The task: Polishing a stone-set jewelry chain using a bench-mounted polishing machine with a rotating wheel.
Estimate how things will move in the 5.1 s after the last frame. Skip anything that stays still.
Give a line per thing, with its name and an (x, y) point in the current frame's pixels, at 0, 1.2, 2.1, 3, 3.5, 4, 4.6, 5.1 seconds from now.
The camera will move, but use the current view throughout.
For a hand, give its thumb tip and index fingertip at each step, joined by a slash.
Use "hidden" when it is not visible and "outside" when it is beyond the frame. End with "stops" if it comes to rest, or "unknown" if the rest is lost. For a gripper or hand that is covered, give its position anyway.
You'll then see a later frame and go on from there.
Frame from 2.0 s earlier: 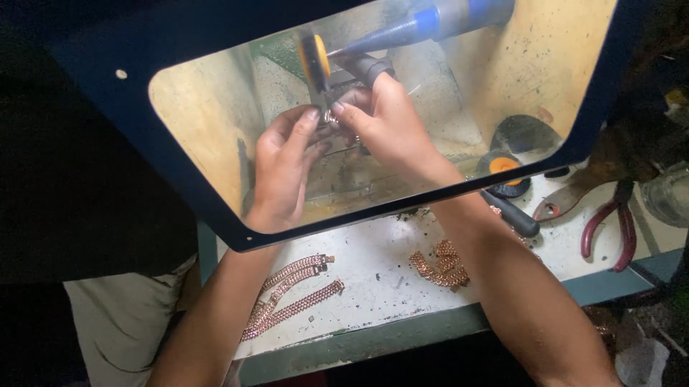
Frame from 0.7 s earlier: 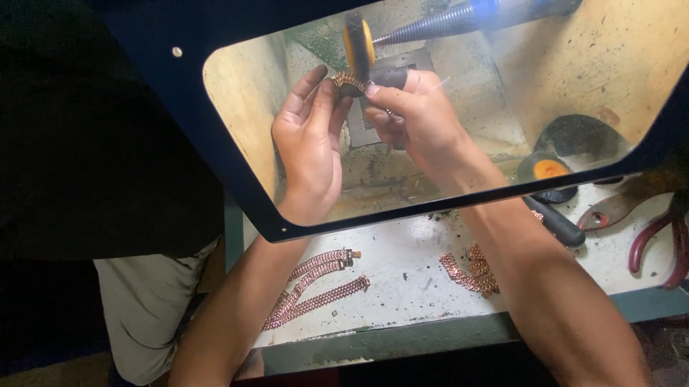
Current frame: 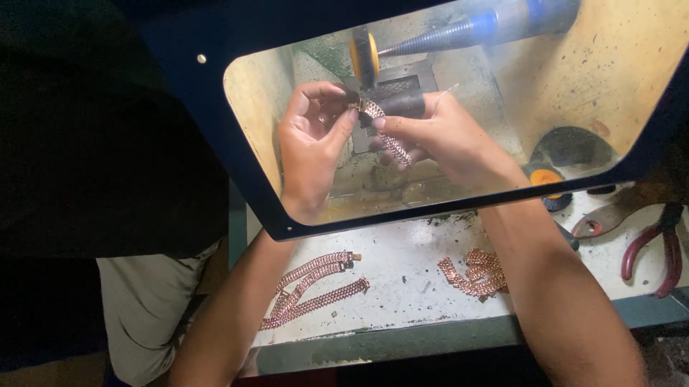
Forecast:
rose-gold chain bracelet: (383, 129) (374, 113) (376, 108) (372, 105) (363, 96) (373, 97) (372, 103) (373, 93)
left hand: (359, 107)/(342, 91) (360, 96)/(360, 80) (359, 97)/(364, 83) (355, 97)/(358, 82) (351, 99)/(352, 85) (355, 97)/(359, 82) (355, 98)/(357, 83) (355, 92)/(351, 83)
right hand: (369, 128)/(363, 125) (364, 104)/(354, 109) (364, 99)/(354, 113) (364, 115)/(352, 111) (360, 100)/(348, 113) (368, 100)/(357, 107) (365, 118)/(351, 108) (358, 97)/(356, 121)

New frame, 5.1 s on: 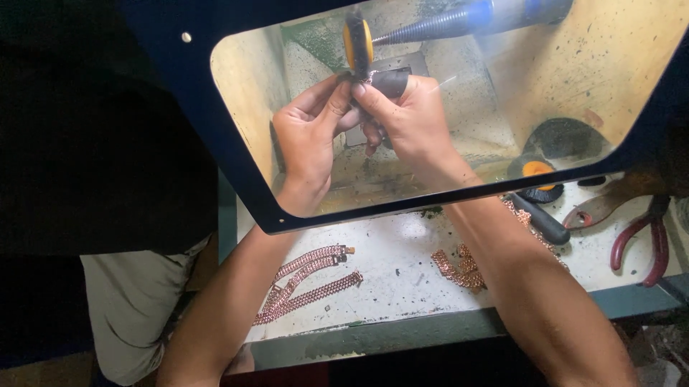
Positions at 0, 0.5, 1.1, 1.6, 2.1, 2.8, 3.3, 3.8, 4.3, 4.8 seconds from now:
rose-gold chain bracelet: (366, 81) (363, 80) (357, 151) (392, 262) (325, 321) hidden hidden hidden hidden hidden
left hand: (348, 80)/(343, 71) (347, 85)/(350, 70) (347, 115)/(340, 102) (324, 240)/(310, 214) (277, 328)/(269, 316) outside (329, 382)/(331, 374) (310, 377)/(315, 370) stops
right hand: (351, 85)/(349, 110) (351, 83)/(351, 115) (357, 185)/(373, 199) (449, 295)/(461, 313) (386, 318)/(401, 326) outside outside outside outside (687, 349)/outside

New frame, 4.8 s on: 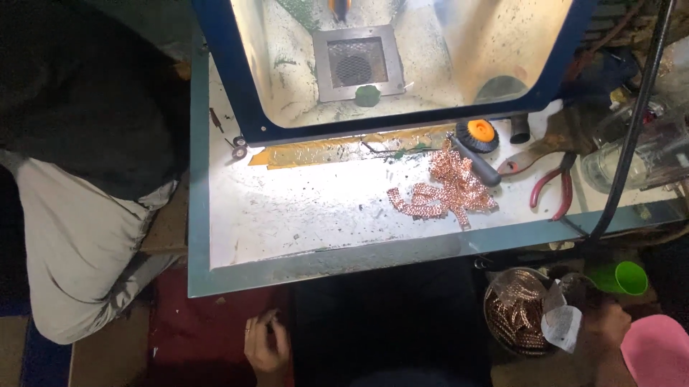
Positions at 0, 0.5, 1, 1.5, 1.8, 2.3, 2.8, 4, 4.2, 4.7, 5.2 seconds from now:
rose-gold chain bracelet: hidden hidden hidden hidden hidden hidden hidden hidden hidden (433, 157) (361, 152)
left hand: (271, 320)/(276, 312) (277, 316)/(281, 309) (281, 316)/(284, 310) (285, 313)/(289, 307) (285, 313)/(289, 307) (292, 312)/(297, 305) (318, 316)/(325, 314) (401, 200)/(405, 190) (421, 189)/(428, 171) (434, 167)/(445, 153) (348, 106)/(352, 99)
right hand: (586, 304)/(598, 312) (585, 305)/(597, 307) (583, 311)/(594, 304) (585, 308)/(590, 304) (584, 303)/(593, 300) (585, 289)/(602, 309) (643, 299)/(640, 323) (442, 178)/(466, 186) (452, 174)/(466, 165) (455, 165)/(466, 166) (387, 180)/(384, 172)

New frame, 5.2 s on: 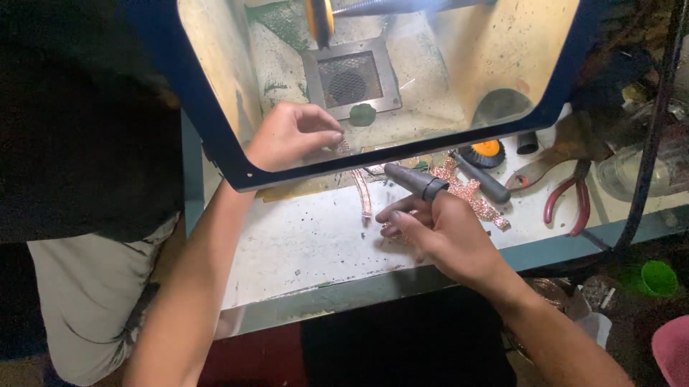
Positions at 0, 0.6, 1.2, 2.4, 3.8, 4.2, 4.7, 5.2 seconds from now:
rose-gold chain bracelet: (358, 181) (352, 168) (349, 167) (342, 140) (334, 100) (332, 88) (332, 70) (328, 62)
green polishing compound lump: (362, 114) (352, 90) (338, 57) hidden hidden hidden hidden hidden
left hand: (341, 134)/(345, 127) (332, 124)/(331, 110) (329, 116)/(330, 108) (332, 89)/(327, 77) (316, 50)/(311, 39) (313, 54)/(307, 43) (319, 51)/(312, 41) (321, 54)/(309, 41)
right hand: (386, 218)/(382, 206) (364, 122)/(367, 104) (320, 63)/(343, 25) (344, 86)/(348, 103) (316, 54)/(312, 56) (312, 58)/(308, 61) (318, 55)/(313, 71) (321, 63)/(315, 68)

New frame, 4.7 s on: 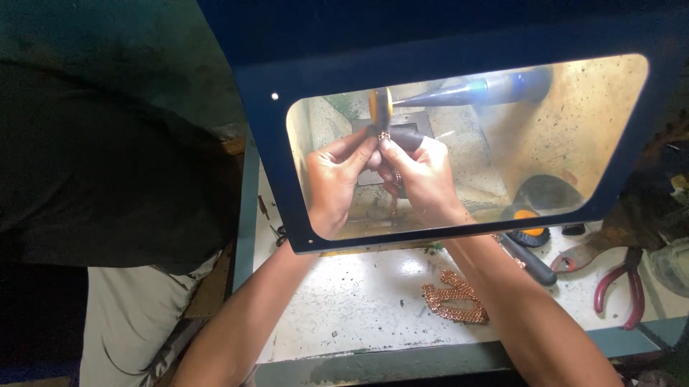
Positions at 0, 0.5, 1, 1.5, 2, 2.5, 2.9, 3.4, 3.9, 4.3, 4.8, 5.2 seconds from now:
rose-gold chain bracelet: (389, 151) (385, 143) (386, 139) (382, 141) (386, 144) (385, 139) stops

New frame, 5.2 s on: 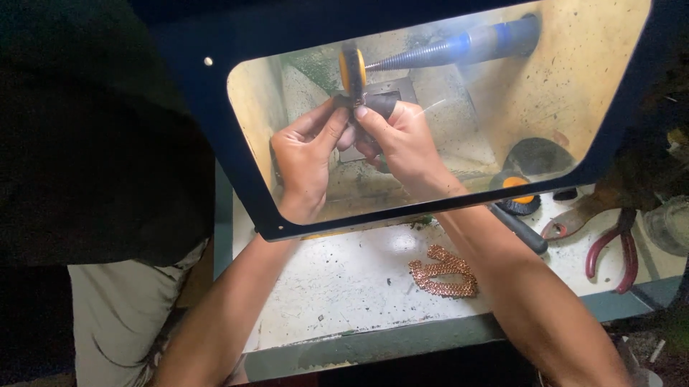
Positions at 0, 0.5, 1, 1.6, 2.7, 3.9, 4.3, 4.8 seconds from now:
rose-gold chain bracelet: (357, 106) (356, 105) (359, 103) (358, 104) (357, 107) (356, 140) (363, 138) (364, 132)
left hand: (346, 105)/(336, 91) (347, 106)/(338, 93) (350, 104)/(341, 92) (349, 104)/(338, 92) (348, 109)/(338, 91) (351, 132)/(344, 110) stops
right hand: (352, 106)/(350, 134) (353, 103)/(365, 139) (355, 102)/(368, 143) (354, 103)/(366, 143) (353, 106)/(358, 143) (380, 114)/(374, 103) (363, 144)/(353, 111) (371, 139)/(367, 102)

